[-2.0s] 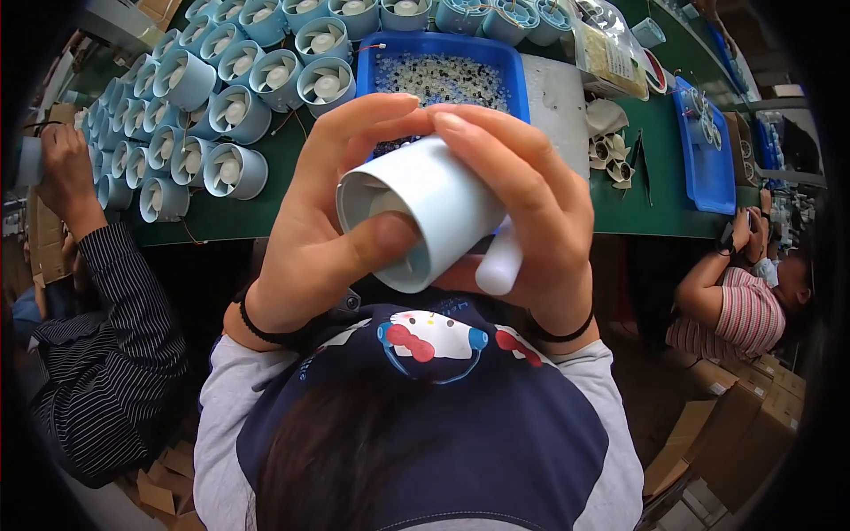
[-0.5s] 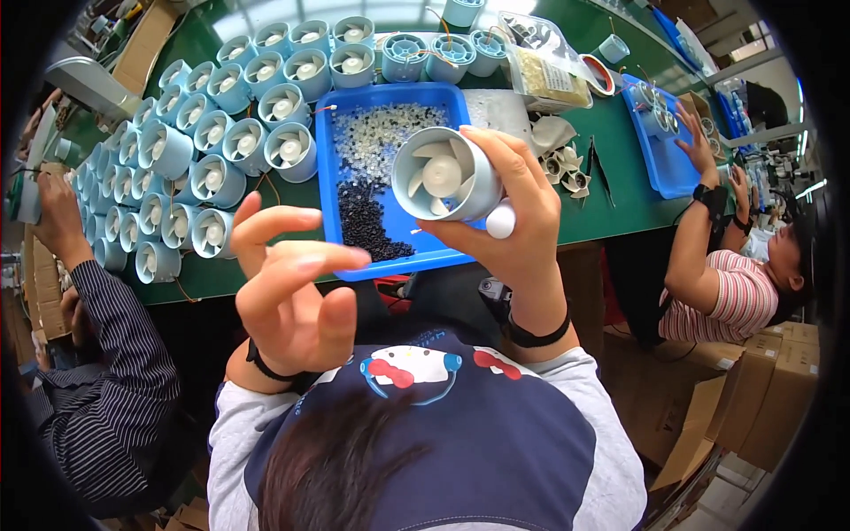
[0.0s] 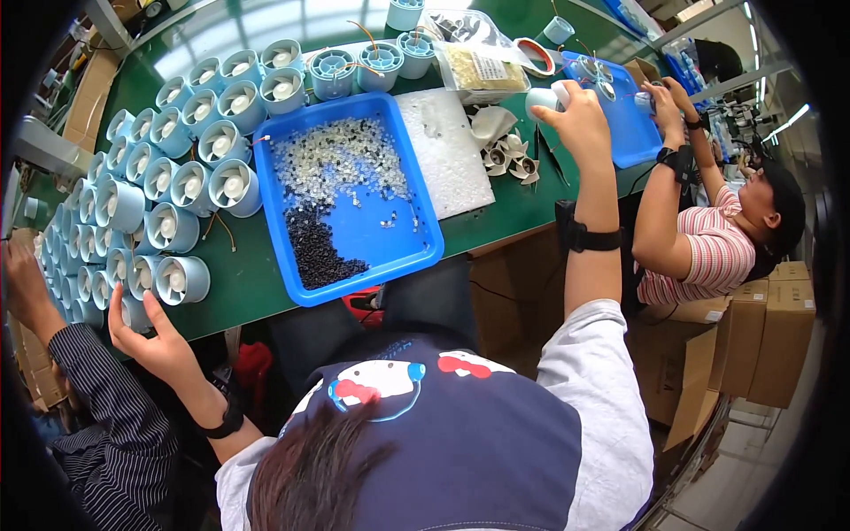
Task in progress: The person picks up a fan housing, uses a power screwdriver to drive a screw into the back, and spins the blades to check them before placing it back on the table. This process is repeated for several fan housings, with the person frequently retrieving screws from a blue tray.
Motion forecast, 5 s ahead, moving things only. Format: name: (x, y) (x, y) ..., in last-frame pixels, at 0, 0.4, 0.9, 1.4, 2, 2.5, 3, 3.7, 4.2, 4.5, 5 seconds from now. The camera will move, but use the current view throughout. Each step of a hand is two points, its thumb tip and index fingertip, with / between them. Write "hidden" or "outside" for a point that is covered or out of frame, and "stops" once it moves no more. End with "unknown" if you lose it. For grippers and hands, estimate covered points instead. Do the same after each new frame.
white power screwdriver: (562, 96) (565, 95) (434, 191) (421, 182) (449, 228) (421, 194) (434, 231) (457, 274) (443, 305) (464, 325) (452, 257)
light blue fan housing: (545, 102) (526, 110) stops
light blue fan housing: (182, 279) (182, 279) (181, 314) (218, 297) (249, 293) (250, 293) (249, 292) (276, 296) (300, 321) (324, 353) (301, 288)
left hand: (147, 297)/(117, 289) (171, 287)/(131, 276) (186, 323)/(149, 305) (192, 313)/(214, 261) (221, 301)/(245, 254) (224, 302)/(249, 256) (222, 303)/(248, 254) (228, 285)/(260, 210) (286, 341)/(296, 237) (365, 375)/(340, 246) (244, 311)/(281, 215)
right hand: (536, 106)/(562, 86) (542, 96)/(563, 81) (408, 177)/(412, 183) (393, 172)/(407, 182) (419, 220)/(434, 233) (396, 179)/(408, 191) (410, 223)/(427, 237) (584, 229)/(524, 305) (609, 270)/(512, 336) (560, 292)/(535, 323) (526, 334)/(477, 265)

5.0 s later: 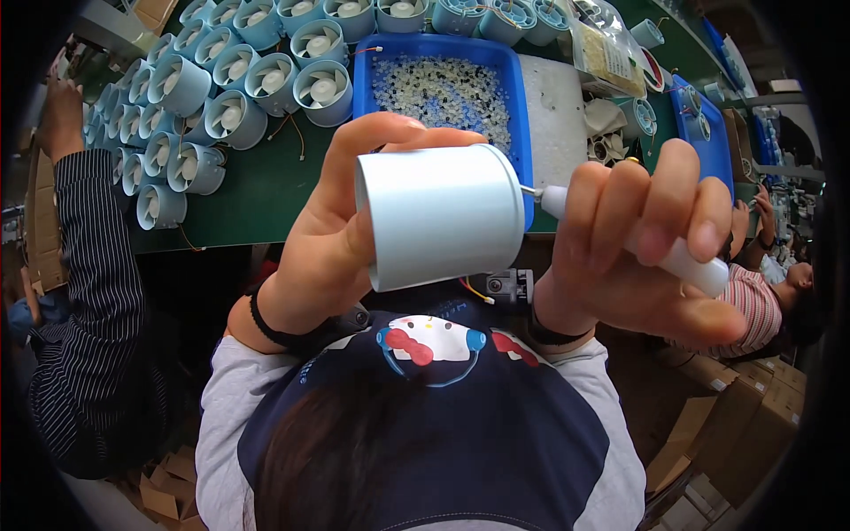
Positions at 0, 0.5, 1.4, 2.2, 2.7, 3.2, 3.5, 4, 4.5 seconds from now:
white power screwdriver: (631, 239) (530, 231) (562, 244) (549, 200) (524, 157) (471, 166) (477, 167) (493, 159) (509, 152)
light blue fan housing: (440, 216) (457, 177) (387, 240) hidden hidden hidden hidden hidden hidden
light blue fan housing: (161, 207) (161, 207) (161, 207) (161, 207) (161, 207) (161, 207) (161, 207) (157, 207) (184, 230)
left hand: (350, 224)/(422, 122) (380, 314)/(309, 237) (362, 78)/(438, 104) outside unknown
right hand: (674, 338)/(656, 256) (443, 209)/(489, 118) (491, 259)/(510, 161) (530, 193)/(535, 183) (506, 136)/(512, 143) (456, 184)/(458, 163) (460, 191)/(455, 166) unknown

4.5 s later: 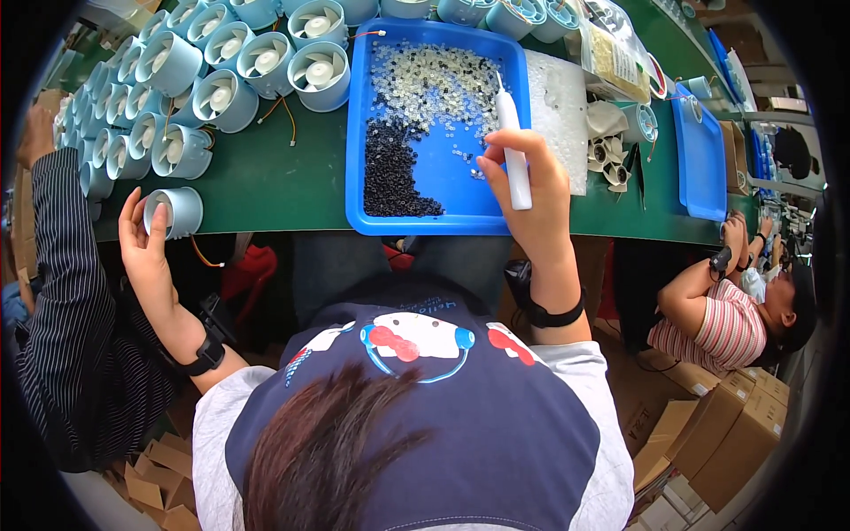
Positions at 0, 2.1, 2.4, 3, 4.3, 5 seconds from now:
white power screwdriver: (513, 149) (531, 182) (526, 171) (529, 208) (615, 266) (640, 274)
light blue fan housing: (173, 212) hidden (303, 172) hidden (396, 228) (433, 251)
right hand: (478, 165)/(489, 142) (513, 154)/(513, 169) (502, 147)/(507, 161) (500, 185)/(510, 203) (733, 309)/(674, 330) (769, 304)/(705, 335)

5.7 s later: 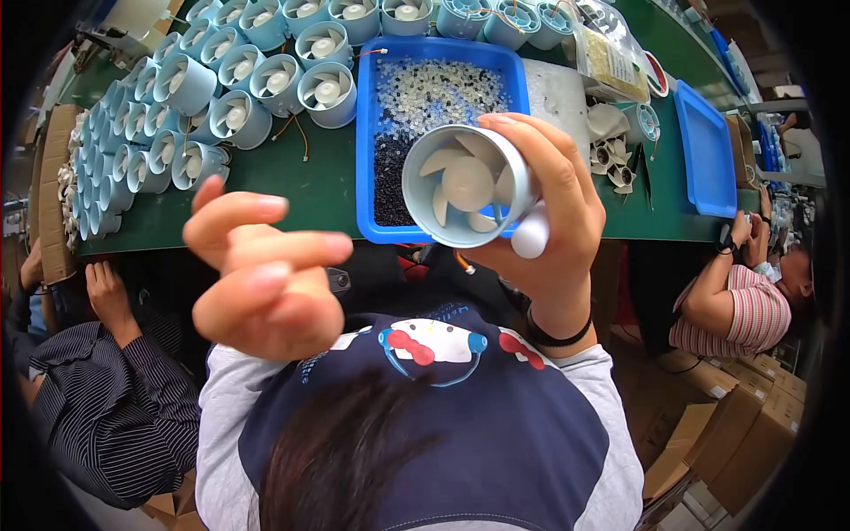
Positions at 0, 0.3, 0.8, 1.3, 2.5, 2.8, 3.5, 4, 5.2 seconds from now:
white power screwdriver: (531, 232) (532, 224) (527, 240) (546, 170) (519, 181) (504, 191) (523, 176) (511, 201) (585, 267)
light blue fan housing: (469, 185) (469, 175) (423, 220) hidden hidden hidden hidden hidden hidden
light blue fan housing: (199, 166) (199, 166) (199, 166) (199, 166) (199, 166) (199, 166) (203, 195) (291, 213) (378, 220)
left hand: (388, 301)/(340, 223) (427, 284)/(406, 194) (325, 97)/(423, 107) outside unknown
right hand: (445, 208)/(496, 117) (447, 204)/(494, 118) (455, 235)/(485, 153) (522, 151)/(526, 162) (501, 155)/(505, 174) (483, 171)/(494, 190) (506, 149)/(510, 173) (486, 182)/(498, 201) (741, 302)/(644, 331)

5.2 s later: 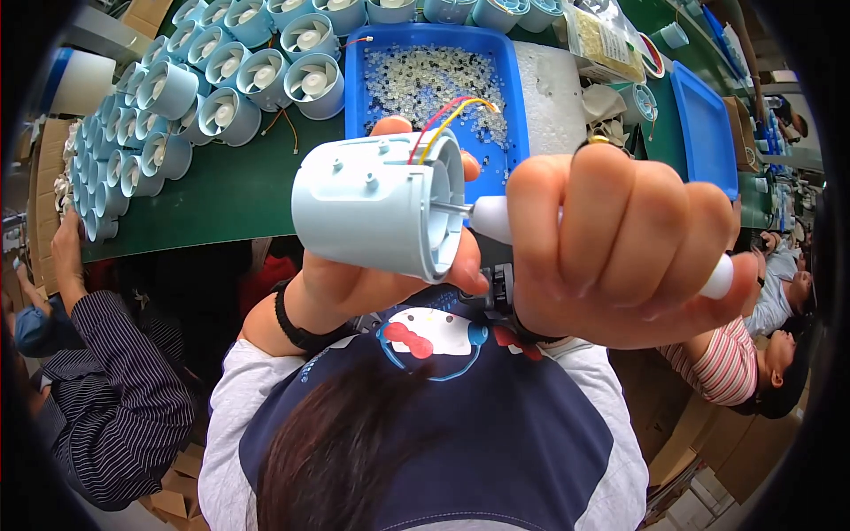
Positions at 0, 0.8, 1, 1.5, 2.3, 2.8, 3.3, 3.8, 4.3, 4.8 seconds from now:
white power screwdriver: (598, 242) (619, 235) (623, 233) (515, 240) (599, 218) (542, 185) (553, 186) (531, 173) (515, 168) (504, 164)
light blue fan housing: (379, 206) (448, 271) (443, 212) (442, 185) (365, 73) hidden hidden hidden hidden hidden
light blue fan housing: (228, 117) (228, 117) (228, 117) (228, 117) (228, 117) (228, 117) (228, 117) (228, 117) (221, 173) (262, 189)
left hand: (339, 175)/(403, 114) (383, 211)/(449, 107) (374, 231)/(422, 104) (381, 290)/(268, 199) (341, 7)/(409, 23) outside outside (215, 123)/(195, 82) (235, 182)/(200, 144) (226, 199)/(275, 151)
right hand: (757, 272)/(661, 307) (717, 323)/(662, 320) (741, 319)/(684, 289) (421, 212)/(472, 116) (550, 211)/(546, 146) (564, 180)/(520, 173) (565, 175)/(535, 173) (513, 150)/(518, 162) (497, 145)/(506, 158) (481, 146)/(495, 163)

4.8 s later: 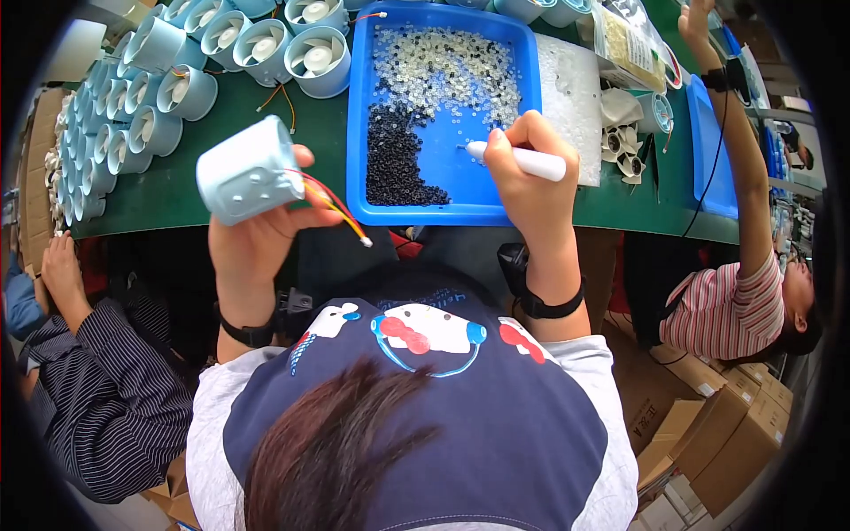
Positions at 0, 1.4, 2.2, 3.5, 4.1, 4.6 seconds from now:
white power screwdriver: (517, 159) (556, 177) (626, 256) (650, 227) (544, 228) (553, 231)
light blue fan housing: (251, 170) (309, 184) (383, 193) (475, 210) (480, 162) (398, 219)
left hand: (212, 181)/(268, 129) (270, 183)/(317, 134) (301, 206)/(407, 88) (340, 216)/(435, 76) (326, 217)/(290, 54) (366, 91)/(437, 117)
right hand: (494, 139)/(508, 157) (542, 154)/(549, 179) (771, 318)/(685, 334) (754, 324)/(738, 252) (461, 187)/(519, 91) (478, 218)/(518, 122)

